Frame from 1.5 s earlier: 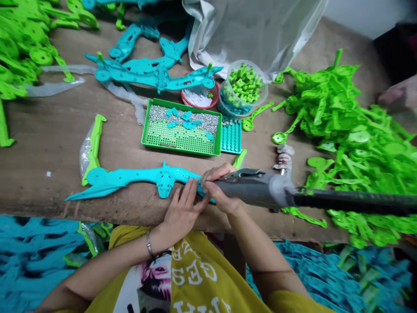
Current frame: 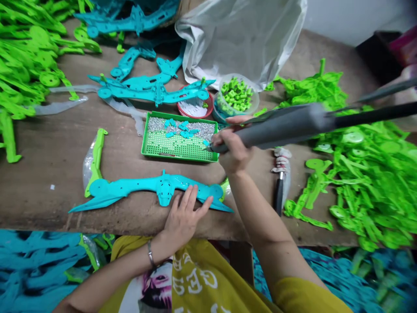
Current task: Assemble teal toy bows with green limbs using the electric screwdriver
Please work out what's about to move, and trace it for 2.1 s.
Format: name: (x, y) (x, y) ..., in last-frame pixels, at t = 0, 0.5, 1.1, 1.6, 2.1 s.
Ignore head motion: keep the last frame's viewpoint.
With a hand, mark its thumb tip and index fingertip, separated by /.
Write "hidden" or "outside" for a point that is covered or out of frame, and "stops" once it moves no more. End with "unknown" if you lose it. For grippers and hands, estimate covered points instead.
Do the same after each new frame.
grey electric screwdriver: (277, 128) (303, 191) (271, 180) (237, 125) (239, 123)
left hand: (195, 210)/(213, 197) (194, 211)/(213, 198) (195, 210)/(214, 197) (164, 201)/(150, 174) (175, 201)/(159, 174)
right hand: (224, 131)/(231, 125) (246, 181)/(253, 176) (222, 186)/(224, 176) (204, 127)/(211, 121) (204, 125)/(211, 121)

